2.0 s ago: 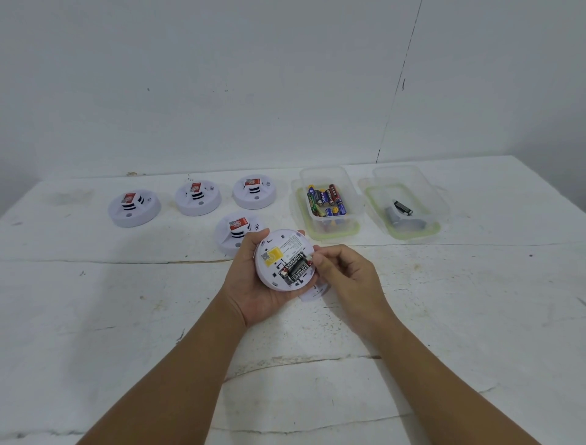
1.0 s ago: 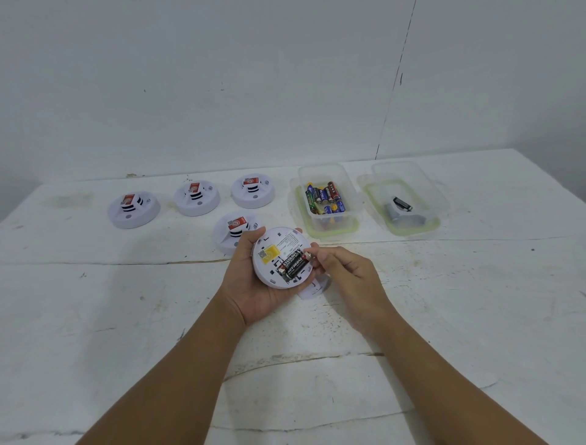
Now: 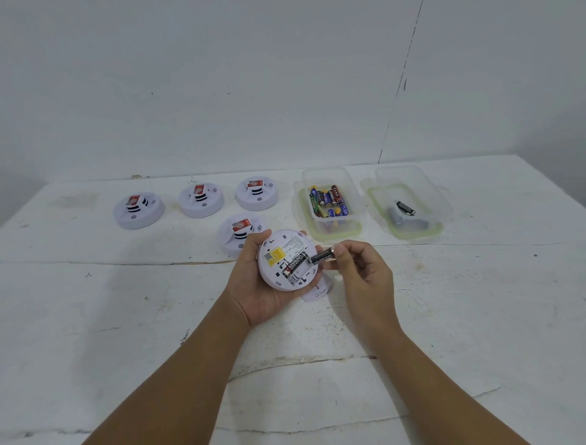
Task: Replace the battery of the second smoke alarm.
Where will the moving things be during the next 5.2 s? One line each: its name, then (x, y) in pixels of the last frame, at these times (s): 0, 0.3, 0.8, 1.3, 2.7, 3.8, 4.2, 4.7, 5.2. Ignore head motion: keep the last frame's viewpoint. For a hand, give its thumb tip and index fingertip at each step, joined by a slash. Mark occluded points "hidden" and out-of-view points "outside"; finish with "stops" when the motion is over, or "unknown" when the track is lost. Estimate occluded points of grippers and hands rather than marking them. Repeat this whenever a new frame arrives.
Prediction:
white round smoke alarm: (288, 261) (288, 260) (289, 262) (287, 264) (250, 265) (264, 264) (267, 263) (268, 265) (262, 264)
black AA battery: (321, 256) (322, 257) (302, 271) (296, 276) (262, 277) hidden hidden hidden hidden
white round mounting plate: (317, 289) (317, 289) (317, 289) hidden (306, 274) (267, 265) (269, 265) (272, 266) (268, 263)
left hand: (274, 234)/(304, 238) (274, 234)/(304, 239) (277, 235)/(307, 239) (277, 236)/(306, 240) (233, 236)/(262, 232) (249, 228)/(278, 236) (252, 226)/(280, 235) stops
right hand: (339, 250)/(335, 252) (338, 252)/(336, 253) (319, 264)/(316, 266) (309, 270)/(312, 274) (293, 287)/(312, 254) (259, 287)/(271, 245) (261, 286)/(273, 246) (262, 286)/(277, 247) (254, 276)/(272, 242)

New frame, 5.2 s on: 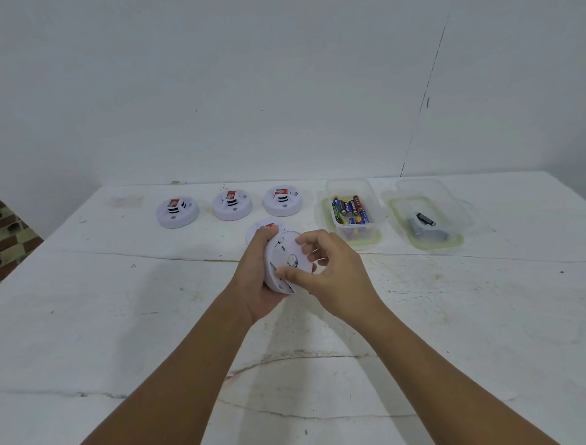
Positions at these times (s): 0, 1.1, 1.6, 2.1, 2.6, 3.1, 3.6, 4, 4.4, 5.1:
white round smoke alarm: (287, 262) (300, 249) (312, 252) (314, 260) (313, 263) (313, 267) stops
left hand: (281, 226)/(305, 239) (300, 207)/(303, 218) (290, 241)/(296, 242) (289, 252)/(294, 249) (287, 257)/(292, 244) (293, 264)/(298, 249) stops
right hand: (279, 271)/(296, 243) (319, 225)/(302, 233) (330, 248)/(319, 241) (328, 266)/(324, 248) (314, 288)/(320, 246) (312, 289)/(324, 244) stops

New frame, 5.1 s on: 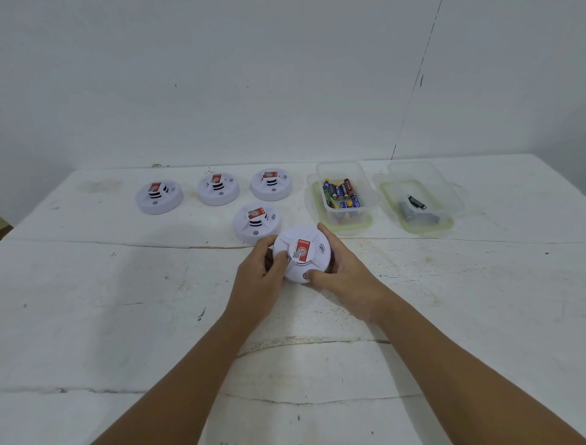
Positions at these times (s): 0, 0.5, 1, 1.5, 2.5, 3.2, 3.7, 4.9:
right hand: (305, 279)/(318, 228) (306, 279)/(311, 232) (307, 280)/(309, 231) (306, 281)/(315, 231) (305, 279)/(299, 235) (302, 280)/(309, 232) (304, 282)/(306, 235) (313, 266)/(301, 235)

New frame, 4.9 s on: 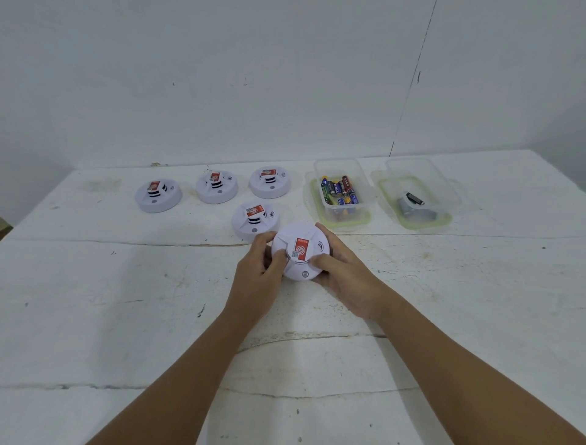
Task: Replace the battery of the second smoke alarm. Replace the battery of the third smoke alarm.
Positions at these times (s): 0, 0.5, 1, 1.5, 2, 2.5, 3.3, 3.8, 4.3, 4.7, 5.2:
white round smoke alarm: (300, 251) (301, 252) (301, 251) (301, 252) (301, 251) (301, 251) (301, 252) (298, 252) (192, 246) (190, 230) (190, 230)
left hand: (280, 251)/(284, 238) (280, 251)/(286, 238) (280, 251)/(285, 239) (280, 250)/(285, 239) (280, 250)/(285, 240) (280, 250)/(286, 241) (280, 251)/(285, 239) (275, 251)/(280, 236) (165, 249)/(174, 240) (166, 227)/(173, 224) (158, 220)/(154, 211)
right hand: (312, 262)/(299, 231) (312, 262)/(299, 230) (311, 261)/(298, 229) (311, 260)/(297, 230) (311, 260)/(298, 230) (312, 260)/(298, 230) (312, 262)/(298, 231) (297, 268)/(317, 219) (189, 277)/(208, 224) (181, 248)/(193, 226) (185, 227)/(191, 200)

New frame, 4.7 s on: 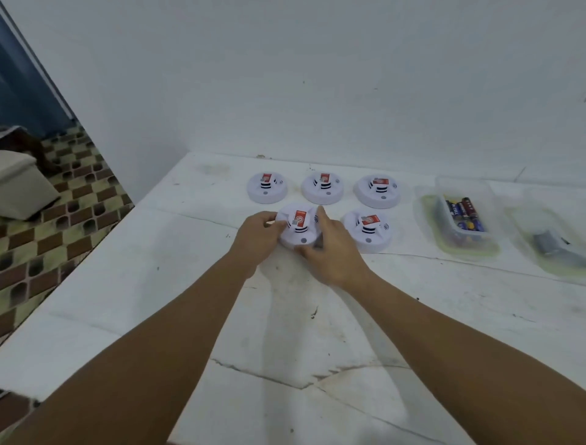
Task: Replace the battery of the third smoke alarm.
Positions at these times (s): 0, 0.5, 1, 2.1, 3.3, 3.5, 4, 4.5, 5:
white round smoke alarm: (267, 187) (267, 187) (271, 186) (328, 228) (393, 274) (393, 275) (387, 271) (375, 267) (379, 269)
white round mounting plate: hidden hidden hidden (345, 228) (423, 279) (423, 279) (457, 258) (436, 288) (474, 305)
left hand: (282, 221)/(286, 218) (274, 212)/(269, 203) (284, 199)/(277, 173) (326, 196)/(347, 204) (384, 240)/(413, 256) (385, 241)/(415, 256) (376, 239)/(399, 248) (365, 240)/(393, 248) (370, 246)/(401, 252)
right hand: (295, 245)/(307, 225) (303, 225)/(310, 199) (287, 195)/(288, 182) (335, 233)/(343, 202) (399, 286)/(403, 250) (397, 289)/(403, 250) (438, 265)/(447, 229) (422, 283)/(425, 263) (389, 277)/(396, 261)

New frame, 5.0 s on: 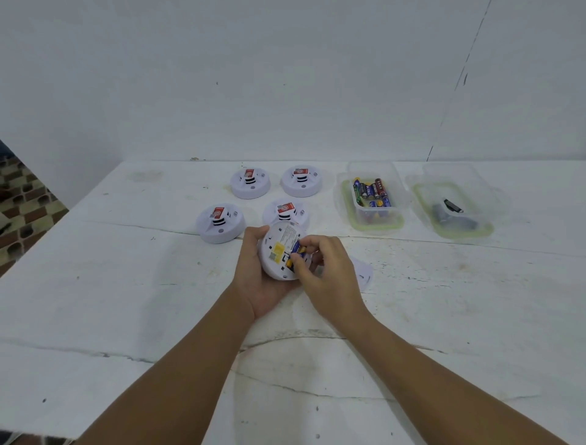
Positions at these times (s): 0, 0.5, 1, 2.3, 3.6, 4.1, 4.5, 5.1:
blue and yellow battery: (295, 254) (295, 257) (298, 261) (300, 260) (303, 265) stops
left hand: (273, 231)/(301, 233) (273, 230)/(301, 235) (273, 231)/(302, 242) (282, 231)/(306, 243) stops
right hand: (293, 258)/(301, 243) (291, 268)/(298, 246) (291, 268)/(296, 247) (295, 269)/(300, 254) stops

